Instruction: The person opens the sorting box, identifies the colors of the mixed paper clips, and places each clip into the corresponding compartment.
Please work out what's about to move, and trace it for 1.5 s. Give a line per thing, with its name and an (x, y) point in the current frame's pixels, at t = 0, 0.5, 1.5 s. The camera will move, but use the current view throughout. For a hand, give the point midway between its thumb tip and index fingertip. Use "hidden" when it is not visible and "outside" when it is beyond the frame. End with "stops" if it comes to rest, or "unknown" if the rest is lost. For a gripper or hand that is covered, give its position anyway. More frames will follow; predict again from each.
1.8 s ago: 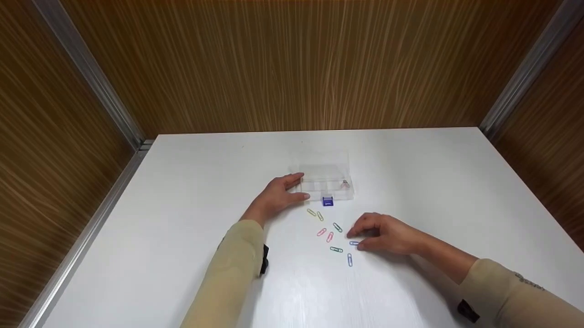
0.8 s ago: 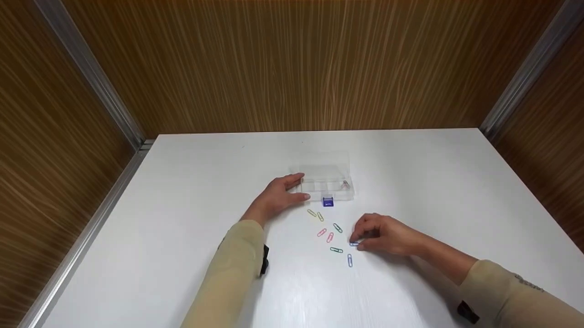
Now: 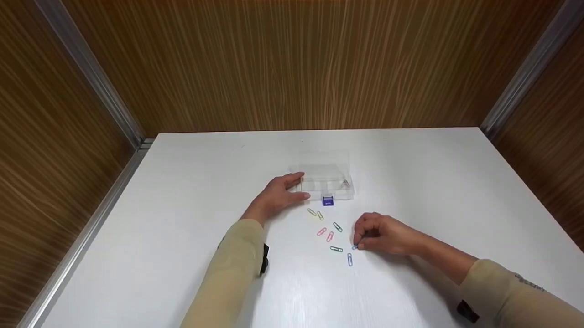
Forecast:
blue paper clip: (355, 247) (355, 240) (348, 191)
right hand: (361, 245) (361, 235) (356, 189)

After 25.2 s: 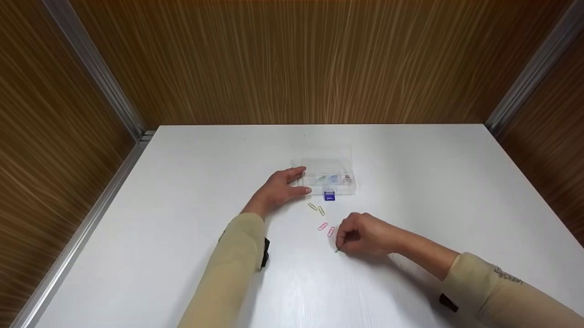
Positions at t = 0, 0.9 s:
green paper clip: (338, 250) (332, 211)
right hand: (347, 245) (340, 209)

